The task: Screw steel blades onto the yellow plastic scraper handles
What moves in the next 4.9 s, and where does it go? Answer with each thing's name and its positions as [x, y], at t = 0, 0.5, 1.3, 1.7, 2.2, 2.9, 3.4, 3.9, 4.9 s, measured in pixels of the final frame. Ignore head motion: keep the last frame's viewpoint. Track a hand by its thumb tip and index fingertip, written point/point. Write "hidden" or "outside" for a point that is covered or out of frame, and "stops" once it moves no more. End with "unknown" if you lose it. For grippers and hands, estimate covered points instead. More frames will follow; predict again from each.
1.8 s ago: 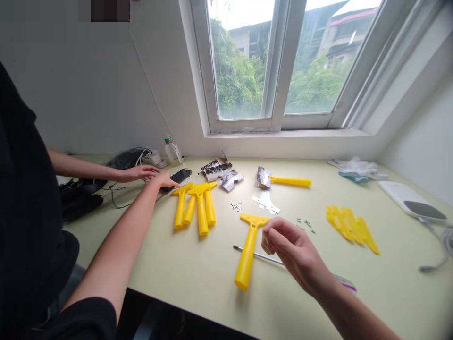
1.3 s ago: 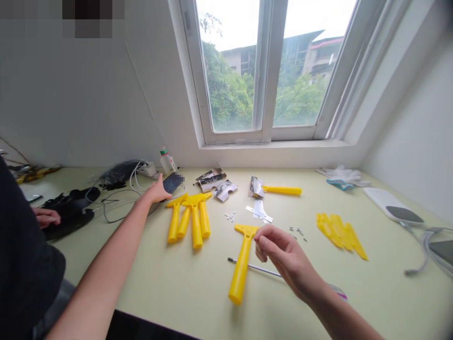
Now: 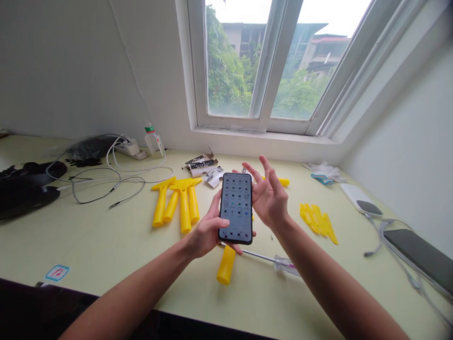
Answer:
left hand: [231, 223]/[228, 186] [229, 235]/[225, 187] [234, 232]/[228, 188] [232, 222]/[226, 186] [229, 221]/[228, 189] [226, 234]/[226, 188] [226, 236]/[227, 188] [229, 235]/[227, 188] [226, 214]/[232, 194]
right hand: [272, 166]/[261, 154] [262, 166]/[252, 157] [261, 166]/[253, 155] [261, 166]/[253, 156] [262, 164]/[250, 157] [259, 167]/[249, 158] [259, 166]/[250, 158] [259, 167]/[249, 159] [256, 169]/[247, 160]

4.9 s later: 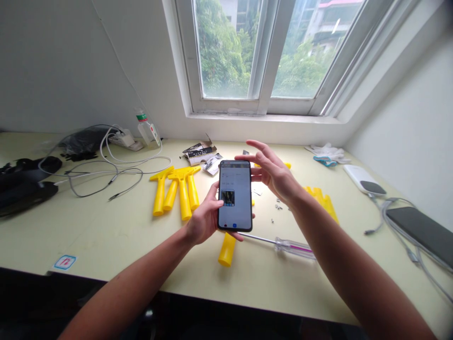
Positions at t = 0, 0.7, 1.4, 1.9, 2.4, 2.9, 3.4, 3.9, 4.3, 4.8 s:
left hand: [225, 200]/[231, 180] [220, 186]/[238, 190] [219, 187]/[242, 190] [220, 189]/[241, 190] [219, 189]/[239, 189] [219, 189]/[237, 186] [219, 189]/[238, 188] [219, 190]/[239, 189] [220, 191]/[240, 190] [223, 193]/[245, 194]
right hand: [255, 151]/[245, 143] [248, 158]/[239, 147] [274, 181]/[264, 172] [262, 218]/[258, 198] [258, 222]/[253, 206] [256, 226]/[250, 214] [254, 228]/[248, 215] [261, 215]/[258, 204] stops

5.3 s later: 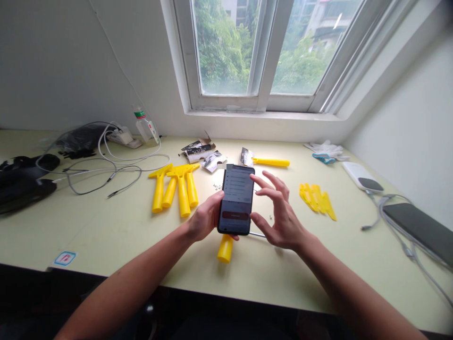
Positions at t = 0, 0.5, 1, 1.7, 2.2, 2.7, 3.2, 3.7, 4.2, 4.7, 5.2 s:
right hand: [252, 214]/[255, 197] [253, 217]/[253, 201] [255, 212]/[257, 195] [254, 214]/[255, 195] [254, 214]/[255, 195] [255, 213]/[256, 196] [254, 215]/[256, 198] [251, 219]/[250, 200] [252, 220]/[252, 201] [286, 186]/[278, 185] [278, 187]/[276, 191]

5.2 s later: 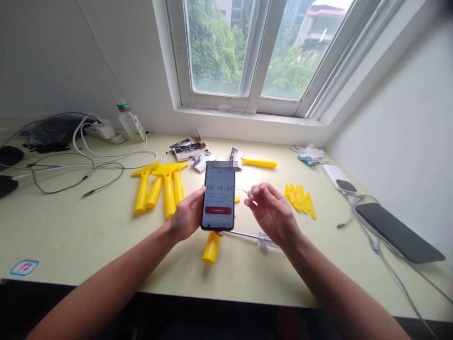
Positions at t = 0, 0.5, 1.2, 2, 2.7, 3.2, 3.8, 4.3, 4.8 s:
right hand: [264, 188]/[262, 192] [263, 188]/[262, 192] [261, 191]/[260, 196] [261, 191]/[260, 198] [259, 192]/[258, 198] [260, 191]/[258, 195] [260, 191]/[259, 195] [286, 163]/[284, 163] [306, 156]/[311, 153]

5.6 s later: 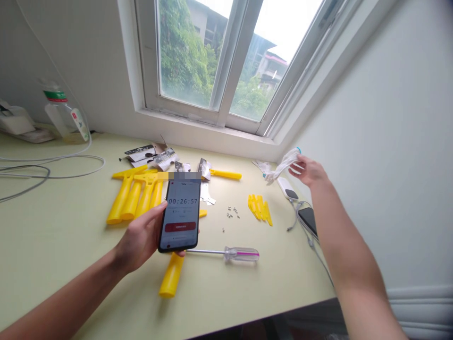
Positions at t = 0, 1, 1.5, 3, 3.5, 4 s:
black smartphone: [180, 212] [182, 212] [161, 203] [33, 197] [31, 200] [30, 203]
white work glove with blue cuff: [285, 164] [272, 201] [274, 203] [273, 206] [252, 191] [211, 176]
left hand: [169, 205]/[192, 204] [169, 205]/[193, 206] [146, 193]/[173, 196] [50, 170]/[40, 180] [121, 165]/[128, 157] [212, 170]/[207, 150]
right hand: [294, 154]/[292, 156] [286, 192]/[281, 187] [288, 192]/[281, 188] [284, 192]/[279, 188] [262, 175]/[255, 172] [230, 161]/[211, 158]

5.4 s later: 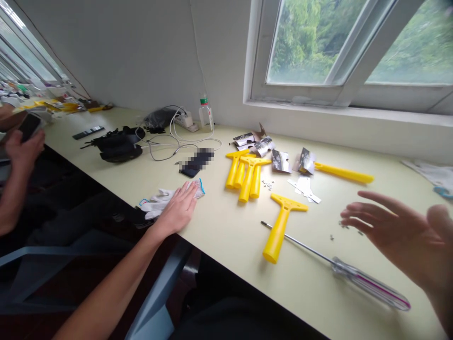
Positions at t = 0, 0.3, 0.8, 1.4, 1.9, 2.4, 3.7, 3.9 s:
white work glove with blue cuff: [168, 198] [194, 198] [193, 224] [172, 199] stops
yellow plastic scraper handle: [280, 227] [280, 227] [280, 227] [280, 227] [281, 226] [273, 198] stops
clear-handled screwdriver: [331, 263] [331, 263] [331, 263] [331, 263] [332, 262] [415, 246] [447, 212] [447, 212]
left hand: [196, 199]/[198, 185] [218, 206]/[223, 191] [198, 236]/[214, 230] [192, 198]/[196, 186] [301, 233]/[297, 209] [286, 195]/[282, 178] [278, 191]/[282, 187] [278, 192]/[282, 188]
right hand: [431, 209]/[359, 197] [423, 204]/[359, 196] [433, 205]/[357, 194] [432, 213]/[382, 209] [345, 261]/[330, 236] outside/[443, 241] [314, 199]/[312, 181] [316, 200]/[313, 179]

